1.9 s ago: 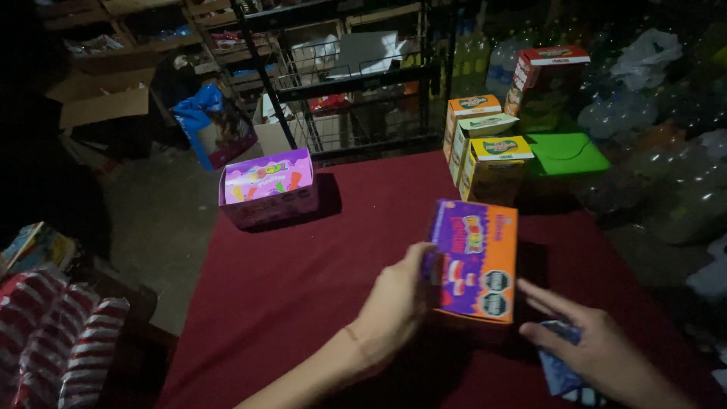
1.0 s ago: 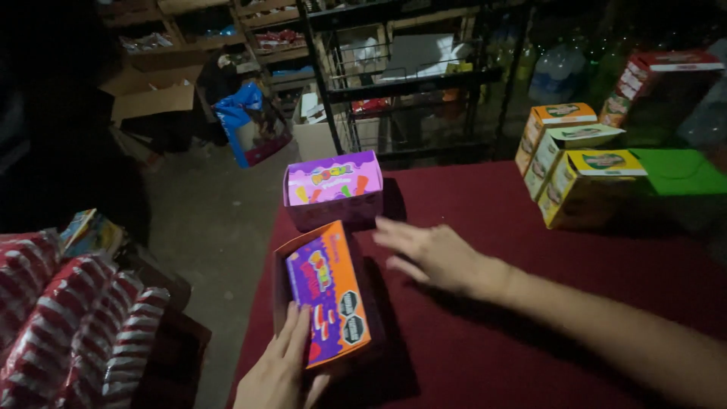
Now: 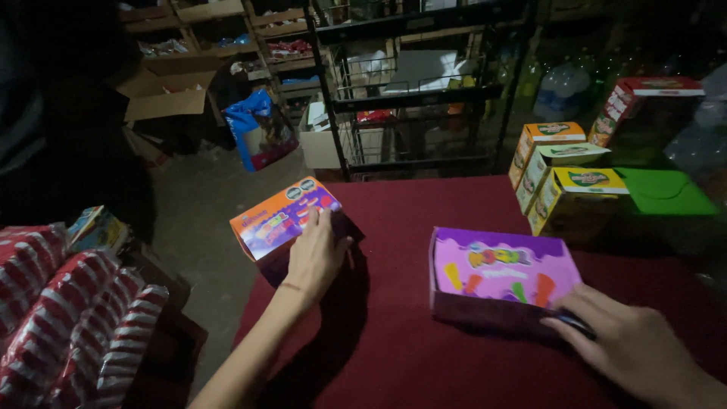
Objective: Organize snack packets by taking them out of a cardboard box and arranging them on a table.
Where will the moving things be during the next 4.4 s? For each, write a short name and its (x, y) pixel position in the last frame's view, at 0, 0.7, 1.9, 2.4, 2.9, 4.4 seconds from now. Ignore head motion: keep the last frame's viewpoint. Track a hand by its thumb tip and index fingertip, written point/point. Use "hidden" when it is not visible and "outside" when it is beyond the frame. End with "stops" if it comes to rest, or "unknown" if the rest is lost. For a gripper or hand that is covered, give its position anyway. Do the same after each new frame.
orange and purple candy box: (289, 227) (301, 204) (296, 197) stops
pink and purple candy box: (502, 279) (473, 285) (571, 304) (593, 322) (610, 330) (580, 334)
purple snack packet: hidden hidden hidden (574, 284) (574, 284) (540, 292)
left hand: (350, 241)/(333, 216) (350, 222)/(353, 194) (517, 266)/(513, 242) (526, 270)/(530, 244) (547, 290)/(533, 249) (468, 315)/(468, 307)
right hand: (547, 331)/(551, 314) (524, 344)/(524, 331) (569, 351)/(551, 287) unknown

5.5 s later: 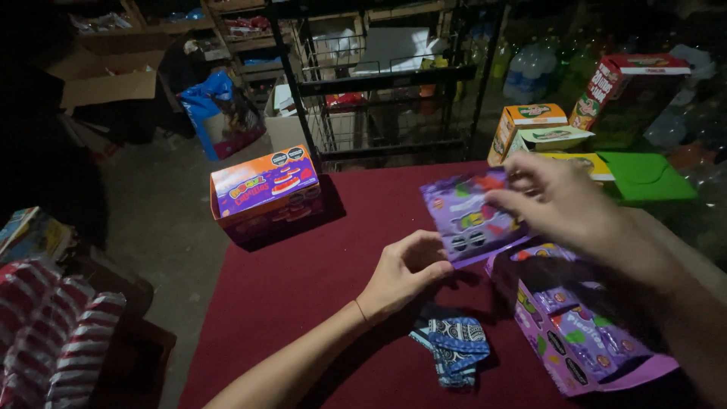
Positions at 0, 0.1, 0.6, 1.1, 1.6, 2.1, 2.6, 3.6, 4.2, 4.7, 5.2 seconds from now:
purple snack packet: (474, 216) (462, 226) (454, 221) (450, 226) (422, 207) (375, 205) (375, 208) (365, 212) (375, 213) stops
purple snack packet: hidden hidden hidden hidden (538, 279) (538, 279) (526, 273) (545, 283) (531, 216) (477, 255) (462, 244)
left hand: (451, 268)/(450, 244) (454, 270)/(455, 243) (434, 244)/(432, 250) (442, 243)/(440, 244) (408, 226)/(410, 228) (377, 225)/(351, 202) (402, 241)/(394, 214) (393, 237)/(378, 225) (421, 243)/(415, 238) (454, 255)/(445, 252) (464, 253)/(450, 238)
right hand: (488, 200)/(497, 194) (472, 217)/(480, 211) (473, 222)/(464, 192) (478, 218)/(460, 191) (491, 205)/(476, 183) (547, 277)/(541, 268) (544, 306)/(516, 254) (552, 278)/(532, 255) (556, 194)/(563, 198) (475, 247)/(475, 215) (479, 232)/(471, 206)

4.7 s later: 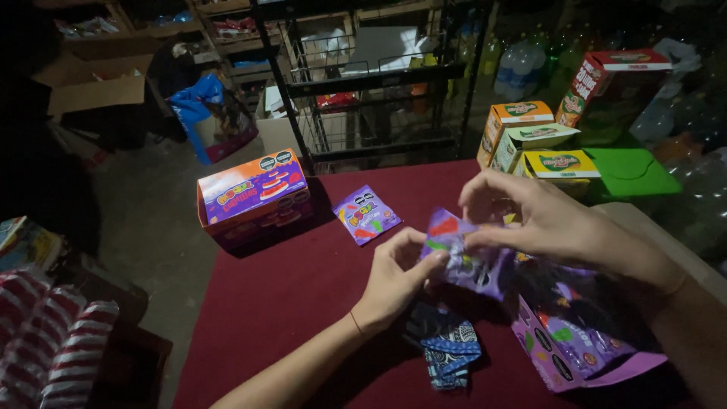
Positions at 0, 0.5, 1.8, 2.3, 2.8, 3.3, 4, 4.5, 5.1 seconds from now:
purple snack packet: (468, 254) (454, 243) (409, 211) stops
purple snack packet: hidden hidden (514, 273) (514, 273) (513, 272) (528, 266) (450, 245) (458, 252) (376, 226)
left hand: (445, 255)/(437, 252) (455, 253)/(441, 238) (387, 236)/(366, 200) (390, 244)/(361, 229) (407, 246)/(390, 218) (407, 248)/(381, 223) (458, 259)/(450, 239) (451, 246)/(421, 221) (357, 238)/(360, 203)
right hand: (465, 246)/(465, 215) (469, 231)/(462, 205) (536, 291)/(503, 251) (536, 293)/(507, 252) (536, 301)/(509, 257) (548, 283)/(539, 261) (460, 251)/(459, 235) (460, 237)/(458, 222) (521, 277)/(514, 260)

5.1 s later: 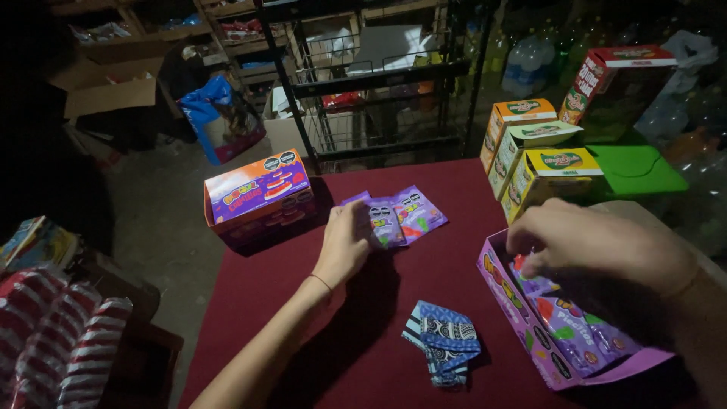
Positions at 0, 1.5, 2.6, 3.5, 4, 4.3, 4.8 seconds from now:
purple snack packet: (382, 225) (356, 233) stops
purple snack packet: (530, 276) (542, 263) (433, 203) (416, 232) (426, 227) stops
left hand: (363, 237)/(366, 202) (398, 228)/(380, 192) (405, 210)/(406, 227) (419, 248)/(405, 253) (415, 254)/(425, 241) (405, 254)/(417, 243) (409, 253)/(416, 244)
right hand: (528, 276)/(521, 259) (557, 252)/(547, 252) (470, 237)/(462, 198) (541, 290)/(528, 266) (543, 311)/(515, 258) (544, 306)/(519, 265) (541, 300)/(528, 261)

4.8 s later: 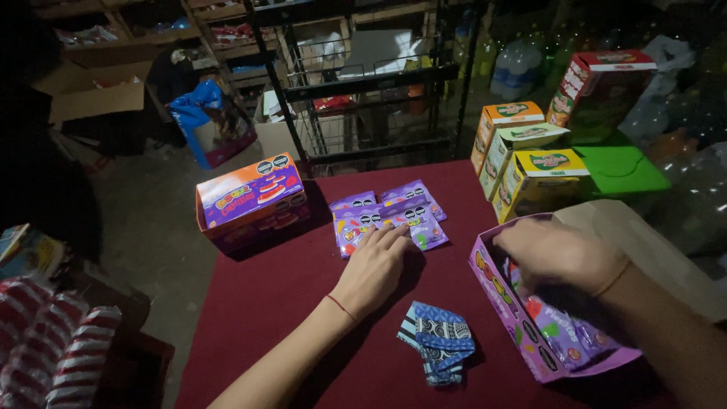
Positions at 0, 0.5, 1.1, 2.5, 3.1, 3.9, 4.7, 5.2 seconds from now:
purple snack packet: (517, 276) (529, 216) (482, 241) (375, 239) (359, 246) stops
purple snack packet: (570, 332) (570, 332) (570, 332) (573, 321) (573, 272) (490, 269) (477, 257) (475, 242)
left hand: (401, 255)/(408, 245) (445, 255)/(442, 236) (450, 251)/(455, 256) (362, 229)/(357, 213) (400, 229)/(397, 206) (483, 283)/(458, 234) (458, 254)/(428, 214) (444, 250)/(451, 224)
right hand: (530, 298)/(517, 260) (555, 208)/(553, 187) (499, 250)/(490, 230) (591, 327)/(555, 295) (597, 236)/(579, 231) (510, 240)/(514, 221) (492, 266)/(495, 244) (495, 260)/(493, 240)

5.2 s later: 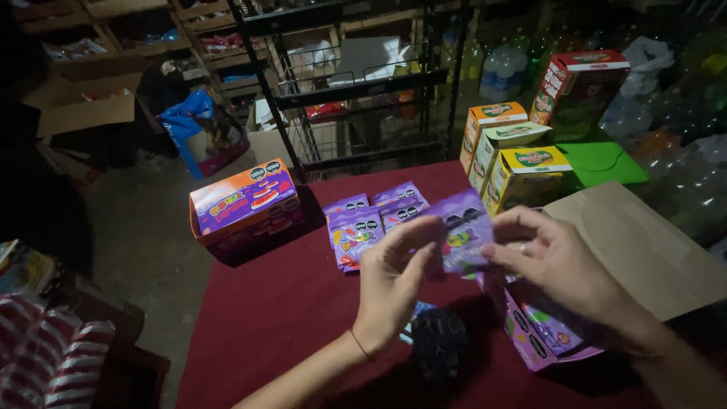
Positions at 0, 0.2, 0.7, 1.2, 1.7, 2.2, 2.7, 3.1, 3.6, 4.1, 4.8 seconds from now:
purple snack packet: (459, 233) (416, 214) (423, 230) (420, 232) (406, 229) stops
purple snack packet: (557, 326) (557, 326) (557, 326) (548, 313) (545, 315) (541, 289) (515, 249) (490, 232) (475, 252) (383, 247) (374, 259)
left hand: (434, 247)/(440, 221) (404, 224)/(401, 198) (397, 232)/(398, 203) (414, 226)/(416, 211) (446, 255)/(428, 261) (446, 257)/(429, 263) (489, 265)/(480, 227) (469, 243)/(454, 233) (475, 251)/(467, 233) (387, 253)/(379, 220) (368, 249)/(357, 220)
right hand: (485, 254)/(482, 236) (520, 252)/(518, 245) (514, 306)/(492, 263) (533, 308)/(525, 276) (536, 315)/(527, 281) (527, 273)/(540, 267) (516, 224)/(518, 216) (509, 245)/(509, 191) (499, 242)/(497, 198) (534, 316)/(522, 282) (518, 286)/(521, 276)

